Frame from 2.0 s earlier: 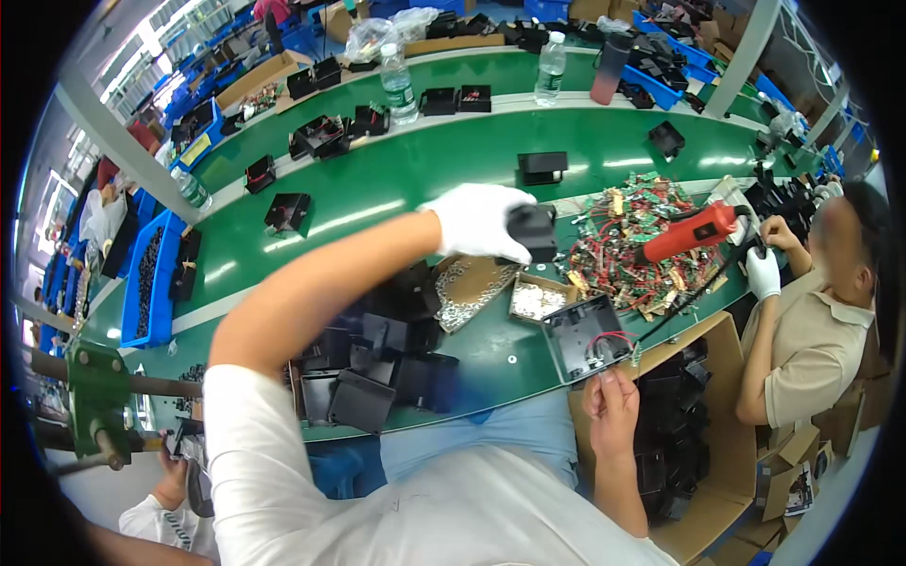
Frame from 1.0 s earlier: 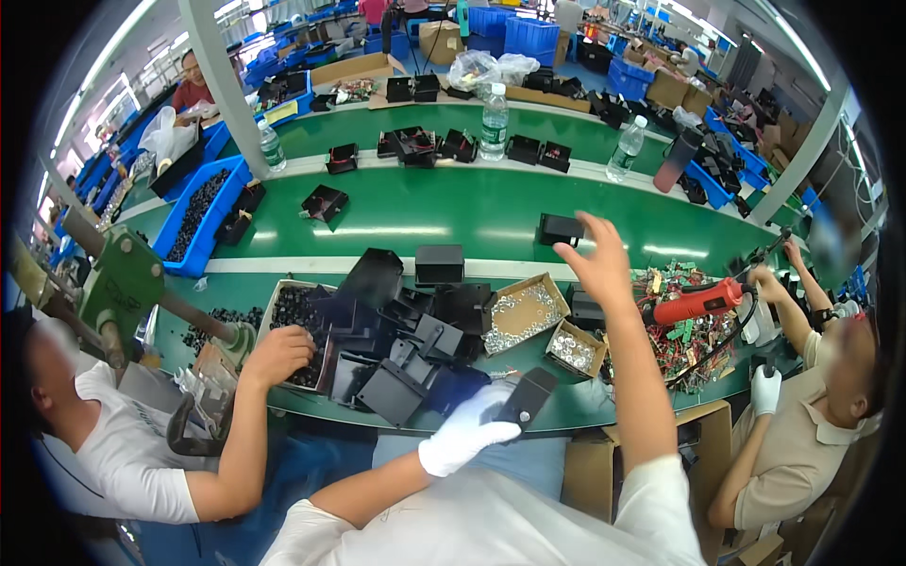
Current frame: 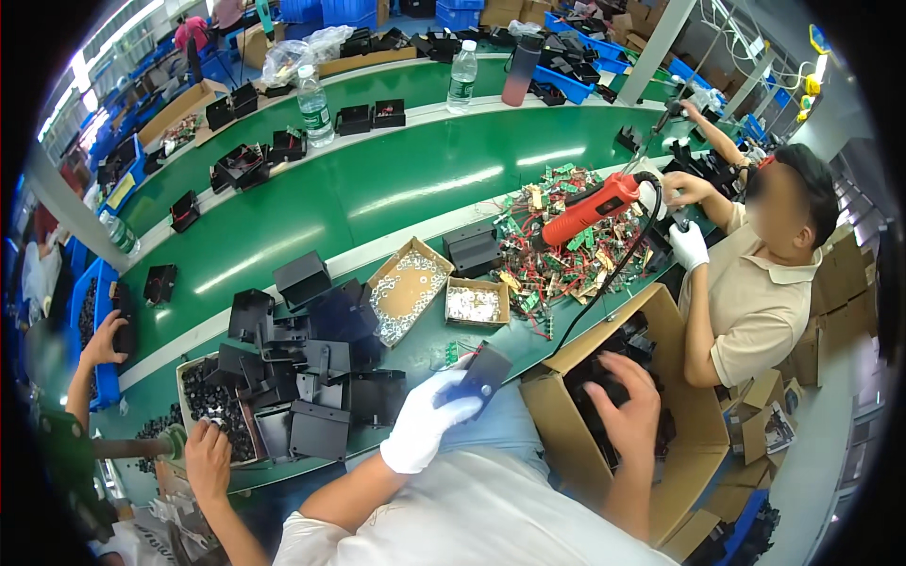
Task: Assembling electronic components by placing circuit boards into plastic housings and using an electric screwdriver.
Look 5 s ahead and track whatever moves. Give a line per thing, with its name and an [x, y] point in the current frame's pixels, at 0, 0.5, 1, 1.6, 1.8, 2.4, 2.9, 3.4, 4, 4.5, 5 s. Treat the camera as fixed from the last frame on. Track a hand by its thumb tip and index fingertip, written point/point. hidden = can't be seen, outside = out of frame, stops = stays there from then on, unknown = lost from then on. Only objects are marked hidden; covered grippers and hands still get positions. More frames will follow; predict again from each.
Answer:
black housing with wired green circuit board: [474, 381] [439, 381] [461, 381] [452, 379] [444, 370] [439, 397] [437, 398] [449, 362] [456, 362] [462, 356] [454, 354]
red electric screwdriver: [587, 211] [595, 247] [590, 297] [598, 311] [590, 324] [584, 327] [591, 331] [591, 412] [495, 424] [503, 406] [555, 393]
left hand: [469, 404]/[477, 372] [424, 410]/[433, 363] [415, 403]/[450, 368] [426, 424]/[442, 373] [455, 426]/[441, 375] [451, 412]/[380, 362] [449, 409]/[388, 367] [455, 385]/[448, 375] [462, 379]/[456, 378] [466, 370]/[464, 372] [431, 357]/[445, 346]
right hand: [595, 398]/[606, 359] [600, 216]/[597, 188] [642, 304]/[607, 228] [654, 308]/[597, 264] [655, 312]/[594, 272] [668, 314]/[589, 298] [680, 336]/[590, 313] [669, 458]/[655, 420] [553, 469]/[544, 432] [593, 454]/[548, 383] [665, 429]/[588, 327]

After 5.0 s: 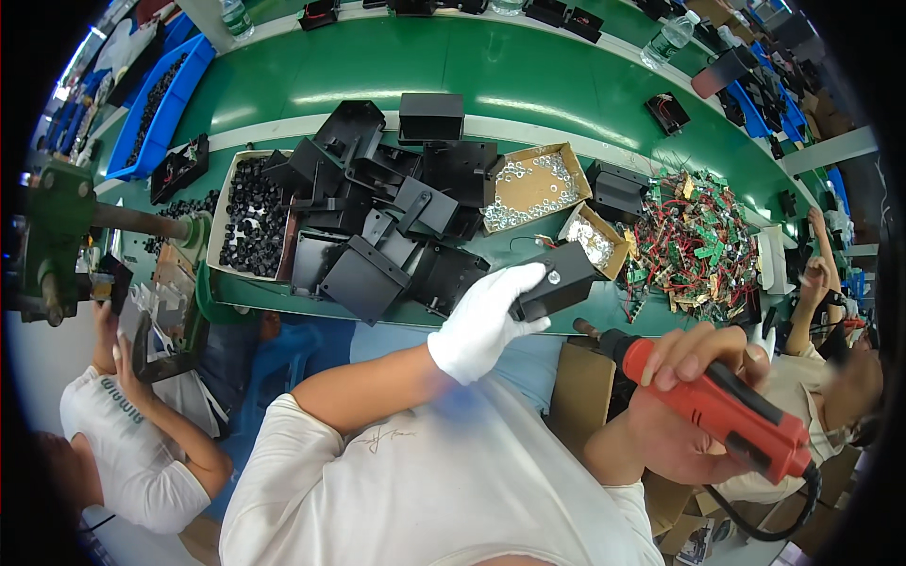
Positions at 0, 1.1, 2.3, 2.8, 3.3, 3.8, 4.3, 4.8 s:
black housing with wired green circuit board: [555, 280] [549, 271] [554, 265] [547, 221] [558, 260] [519, 266] [519, 258] [528, 255]
red electric screwdriver: [712, 402] [701, 453] [695, 422] [685, 316] [750, 241] stops
left hand: [533, 270]/[547, 267] [537, 284]/[544, 268] [556, 286]/[551, 282] [555, 281]/[557, 253] [569, 314]/[576, 284] [517, 318]/[534, 291] [527, 310]/[538, 286] [533, 311]/[539, 280]
right hand: [732, 491]/[756, 353] [714, 530]/[735, 469] [703, 487]/[709, 427] [656, 301]/[700, 270] [581, 333]/[596, 300] [544, 314]/[542, 295] [552, 301]/[552, 292] [547, 318]/[566, 301]

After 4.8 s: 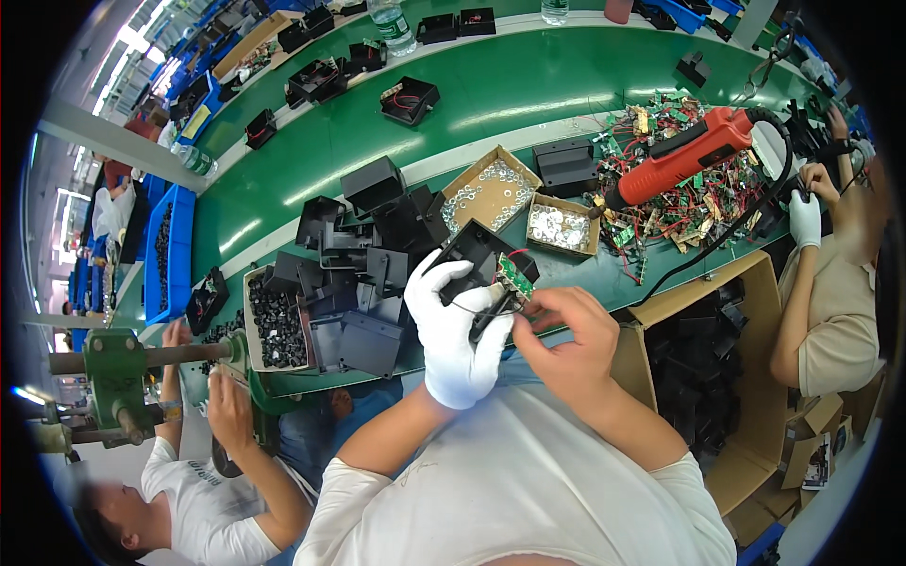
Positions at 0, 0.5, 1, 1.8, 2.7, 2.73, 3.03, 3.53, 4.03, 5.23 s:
black housing with wired green circuit board: [481, 272] [504, 279] [479, 253] [516, 289] [526, 326] [532, 329] [539, 342] [528, 315] [544, 303] [531, 295]
red electric screwdriver: [681, 157] [681, 157] [681, 157] [681, 157] [681, 157] [681, 157] [681, 157] [681, 157] [681, 157] [699, 209]
left hand: [510, 319]/[500, 290] [518, 318]/[510, 295] [481, 286]/[477, 264] [517, 338]/[508, 308] [530, 373]/[527, 343] [532, 378]/[531, 350] [529, 354]/[543, 344] [524, 334]/[536, 325] [549, 333]/[553, 322] [526, 316]/[536, 305]
right hand: [524, 321]/[532, 299] [547, 310]/[546, 298] [569, 294]/[568, 279] [550, 337]/[544, 328] [585, 323]/[582, 318] [596, 282]/[592, 276] [498, 193]/[498, 184] [513, 198]/[509, 186] [569, 330]/[580, 315] [777, 214]/[696, 128]

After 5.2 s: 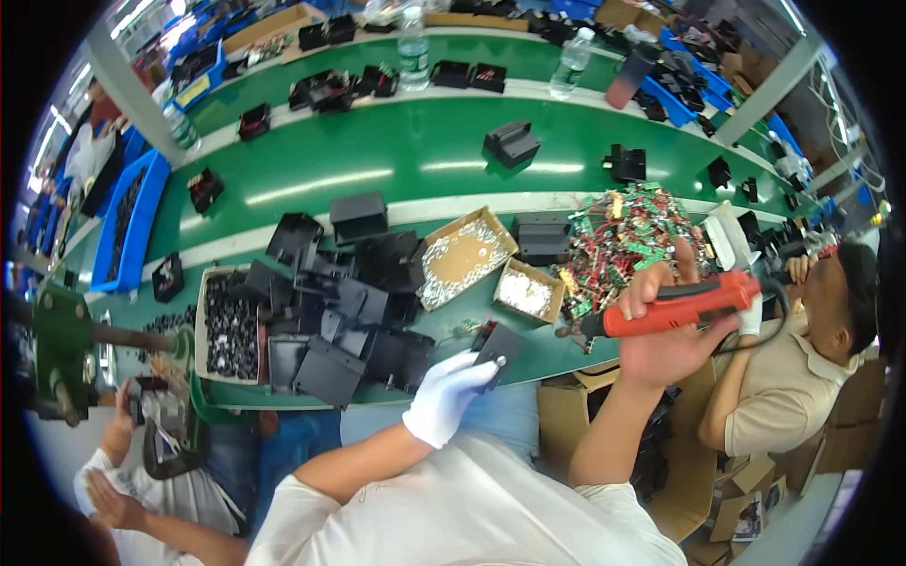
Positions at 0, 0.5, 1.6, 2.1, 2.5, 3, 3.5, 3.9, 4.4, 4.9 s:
black housing with wired green circuit board: [493, 351] [481, 347] [479, 350] [480, 350] [479, 351] [486, 353] [495, 373] [461, 129] [311, 174] [311, 174]
red electric screwdriver: [677, 306] [633, 380] [575, 418] [596, 408] [596, 421] [606, 425] [627, 412] [653, 345] [671, 200] [671, 200]
black plastic housing with bracket: [511, 144] [511, 144] [511, 144] [511, 144] [511, 144] [511, 144] [511, 144] [511, 144] [352, 154] [474, 198]
black plastic housing: [626, 164] [626, 164] [626, 164] [626, 164] [626, 164] [626, 164] [626, 164] [626, 164] [626, 164] [471, 151]
left hand: [486, 370]/[496, 361] [492, 366]/[502, 364] [505, 365]/[511, 368] [503, 364]/[507, 363] [506, 362]/[512, 365] [506, 362]/[511, 369] [509, 365]/[513, 366] [468, 157]/[445, 143] [361, 174]/[359, 130] [322, 187]/[370, 138]
right hand: [731, 308]/[678, 232] [673, 410]/[657, 363] [562, 459]/[565, 417] [578, 438]/[578, 391] [571, 446]/[571, 415] [575, 444]/[574, 416] [595, 459]/[592, 416] [650, 355]/[651, 312] [603, 373]/[654, 358] [480, 185]/[481, 180]

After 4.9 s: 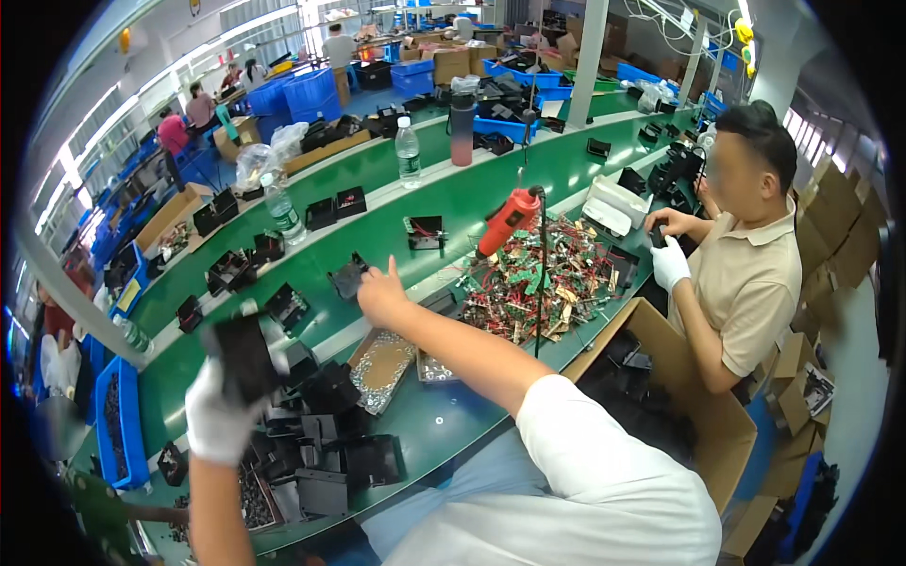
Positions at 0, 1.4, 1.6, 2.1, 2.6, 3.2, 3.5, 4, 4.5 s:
black plastic housing with bracket: [243, 357] [420, 453] [434, 423] [419, 438] [426, 436] [417, 435] [406, 425] [401, 432] [410, 440]
small circuit board with red wires: hidden hidden hidden hidden [515, 349] [491, 372] [474, 416] [470, 408] [451, 408]
left hand: [235, 362]/[254, 315] [430, 466]/[408, 430] [446, 452]/[402, 409] [439, 458]/[426, 417] [453, 458]/[434, 420] [454, 458]/[413, 399] [439, 449]/[415, 389] [435, 447]/[412, 389] [447, 451]/[421, 390]
right hand: [368, 299]/[368, 294] [467, 450]/[451, 425] [477, 439]/[469, 408] [510, 380]/[515, 360] [518, 353]/[525, 340] [486, 389]/[479, 367] [461, 436]/[453, 427] [460, 435]/[456, 426] [452, 431]/[458, 429]

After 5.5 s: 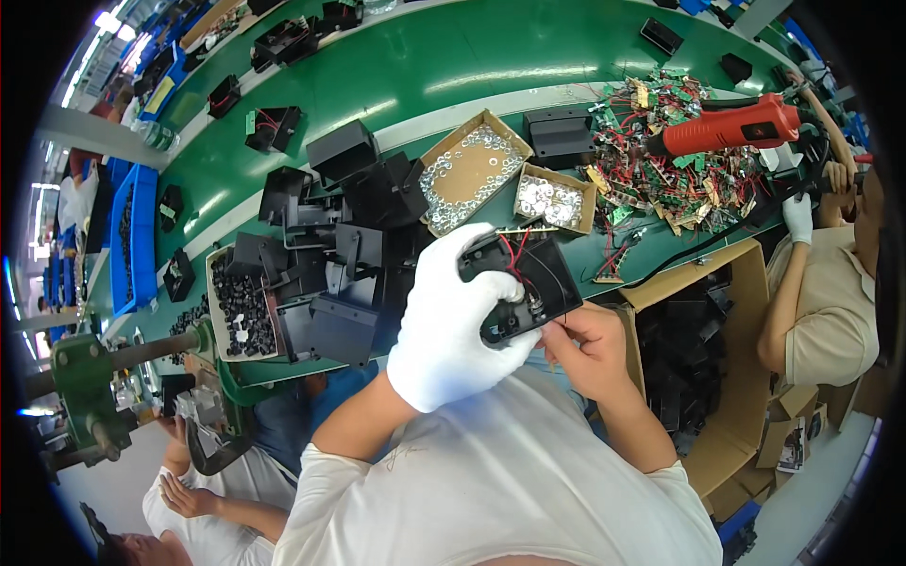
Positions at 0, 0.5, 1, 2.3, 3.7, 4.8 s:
black plastic housing with bracket: [522, 287] [523, 289] [507, 284] [511, 274] [517, 260] [517, 262]
small circuit board with red wires: [517, 248] [526, 252] [522, 242] [496, 246] [491, 236] [494, 243]
left hand: [525, 333]/[525, 284] [527, 338]/[534, 311] [482, 300]/[491, 283] [495, 290]/[505, 281] [521, 290]/[525, 288] [511, 296]/[521, 288]
right hand: [542, 333]/[536, 333] [552, 343]/[548, 347] [567, 196]/[569, 195] [560, 192]/[562, 186] [559, 288]/[567, 270] [474, 167]/[473, 158]

